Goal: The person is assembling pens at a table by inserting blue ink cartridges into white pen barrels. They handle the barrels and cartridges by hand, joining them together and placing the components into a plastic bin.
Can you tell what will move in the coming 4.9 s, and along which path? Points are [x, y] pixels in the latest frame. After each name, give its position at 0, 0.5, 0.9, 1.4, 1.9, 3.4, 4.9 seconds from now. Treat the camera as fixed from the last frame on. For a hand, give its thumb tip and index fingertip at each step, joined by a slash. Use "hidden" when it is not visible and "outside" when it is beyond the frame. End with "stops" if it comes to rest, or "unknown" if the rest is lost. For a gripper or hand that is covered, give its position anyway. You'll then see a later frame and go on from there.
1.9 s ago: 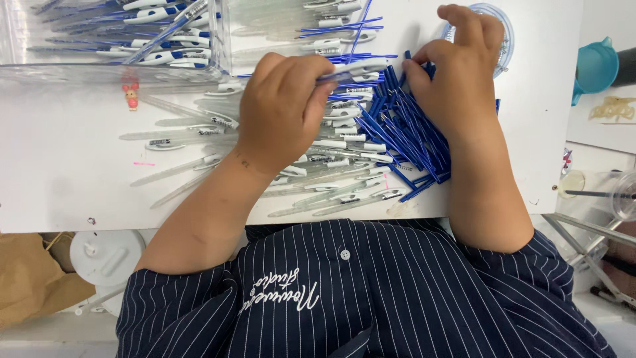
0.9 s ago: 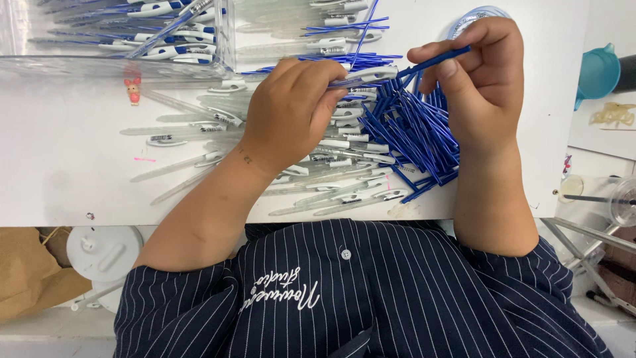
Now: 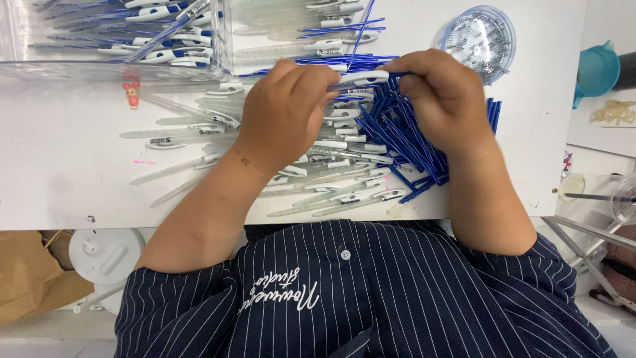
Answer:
white and clear pen barrel: [350, 81] [357, 92] [358, 87] [360, 92] [362, 96] hidden hidden
left hand: [328, 90]/[333, 84] [336, 104]/[339, 95] [336, 99]/[340, 92] [340, 104]/[341, 96] [344, 110]/[343, 101] [243, 35]/outside [301, 67]/[314, 56]
right hand: [406, 79]/[392, 67] [399, 79]/[382, 115] [409, 76]/[387, 66] [404, 71]/[401, 111] [412, 68]/[414, 109] [487, 18]/[489, 7] [456, 37]/[463, 25]

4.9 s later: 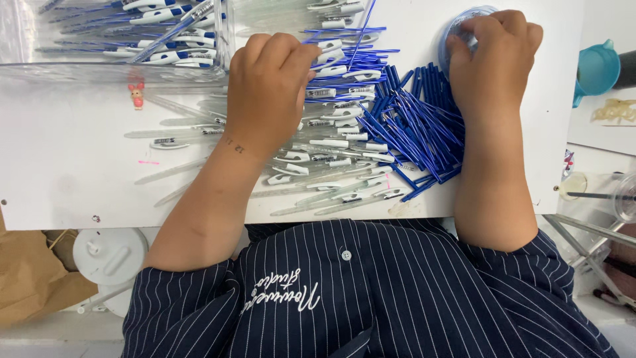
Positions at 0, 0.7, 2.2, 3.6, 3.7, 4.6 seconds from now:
white and clear pen barrel: [326, 57] [330, 61] [333, 62] stops
left hand: [302, 68]/[315, 57] [307, 74]/[319, 61] [313, 78]/[325, 58] [320, 81]/[327, 63] stops
right hand: [456, 37]/[463, 26] [461, 40]/[458, 38] [477, 36]/[470, 26] [480, 39]/[469, 34] [482, 34]/[472, 38] [471, 45]/[477, 42]

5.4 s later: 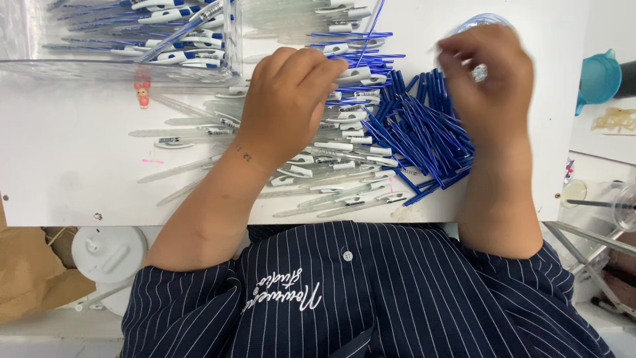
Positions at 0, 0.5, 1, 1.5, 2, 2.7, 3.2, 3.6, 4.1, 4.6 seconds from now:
white and clear pen barrel: [348, 75] [358, 89] [342, 56] [345, 64] [350, 72] [356, 80] [357, 93] [347, 65] [347, 64] [352, 70]
thin blue ink cartridge: hidden hidden hidden hidden [388, 68] [384, 75] [387, 63] [389, 52] hidden hidden
dark blue plunger tube: hidden hidden hidden hidden hidden hidden hidden hidden [420, 84] [402, 71]
left hand: [323, 81]/[342, 69] [324, 93]/[353, 78] [320, 71]/[335, 59] [319, 76]/[339, 64] [324, 80]/[344, 69] [325, 85]/[347, 79] [333, 98]/[353, 87] [319, 76]/[337, 67] [326, 74]/[337, 64] [328, 82]/[344, 67]
right hand: [443, 52]/[442, 50] [382, 88]/[381, 82] [359, 97]/[361, 62] [410, 65]/[398, 61] [405, 65]/[398, 63] [404, 68]/[395, 71] [372, 99]/[376, 67] [455, 59]/[484, 27] [428, 84]/[419, 76] [426, 70]/[418, 66]

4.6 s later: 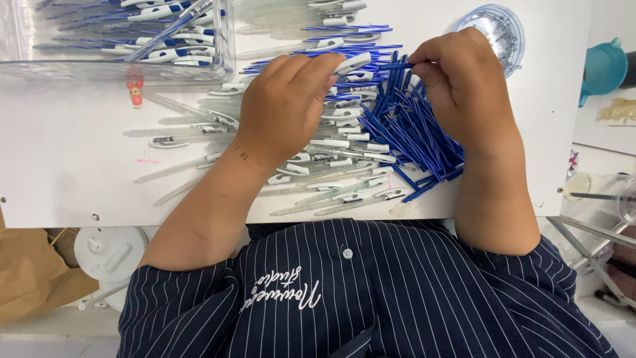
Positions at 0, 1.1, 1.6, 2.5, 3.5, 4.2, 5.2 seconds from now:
white and clear pen barrel: [348, 66] [356, 88] [356, 88] hidden hidden hidden hidden
dark blue plunger tube: [399, 66] [391, 83] hidden hidden hidden hidden hidden
left hand: [324, 79]/[339, 63] [344, 99]/[351, 51] [343, 102]/[350, 56] [284, 59]/[313, 29] [269, 73]/[293, 59] [306, 84]/[340, 65] [302, 86]/[340, 70]
right hand: [424, 64]/[416, 61] [387, 84]/[393, 72] [394, 77]/[395, 86] [476, 26]/[486, 8] [471, 46]/[471, 42] [406, 69]/[401, 67] [406, 69]/[400, 70]

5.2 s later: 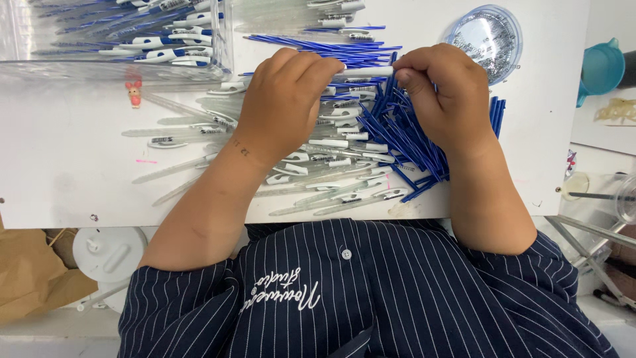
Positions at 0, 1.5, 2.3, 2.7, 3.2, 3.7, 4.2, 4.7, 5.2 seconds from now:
white and clear pen barrel: [358, 73] [353, 52] [353, 54] [360, 67] [360, 64] stops
thin blue ink cartridge: hidden [383, 62] [470, 28] [408, 60] hidden hidden hidden hidden hidden
dark blue plunger tube: hidden hidden hidden hidden hidden [412, 65] [418, 54] [418, 45] [420, 42]
left hand: [301, 86]/[339, 70] [313, 69]/[332, 58] [313, 73]/[332, 61] [313, 86]/[342, 68] stops
right hand: [405, 70]/[398, 70] [391, 66]/[392, 59] [563, 17]/[546, 19] [451, 39]/[433, 42] [421, 62]/[416, 56] [414, 57]/[425, 54] [426, 43]/[426, 46] [416, 55]/[425, 45] [420, 51]/[426, 42]

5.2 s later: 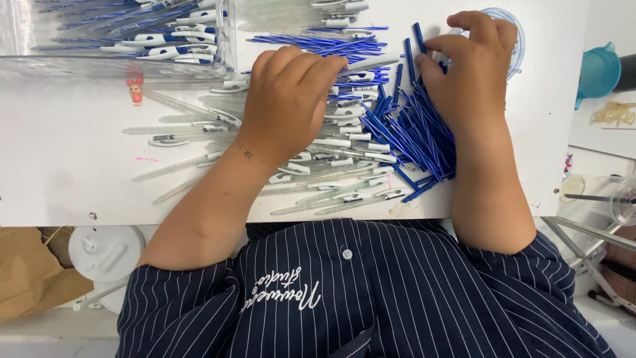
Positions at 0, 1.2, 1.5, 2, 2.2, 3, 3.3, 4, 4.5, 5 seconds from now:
white and clear pen barrel: [365, 63] [365, 62] [364, 65] [369, 74] [369, 77] [372, 78] [368, 69] [368, 72] [371, 83] [346, 21]
dark blue plunger tube: [421, 44] [426, 57] [428, 71] [410, 72] [407, 77] [431, 74] [417, 64] [406, 67] hidden hidden
left hand: [313, 85]/[341, 66] [327, 79]/[343, 62] [327, 83]/[344, 67] [319, 90]/[347, 73] [320, 89]/[349, 74] [325, 95]/[351, 78] [316, 92]/[346, 70] [319, 91]/[346, 73] [336, 96]/[349, 85] [276, 57]/[311, 37]
right hand: [421, 52]/[427, 43] [423, 60]/[432, 50] [445, 59]/[461, 57] [408, 77]/[409, 64] [404, 81]/[417, 75] [465, 45]/[431, 38] [436, 47]/[436, 64] [417, 60]/[409, 61] [410, 60]/[410, 100] [473, 25]/[442, 33]

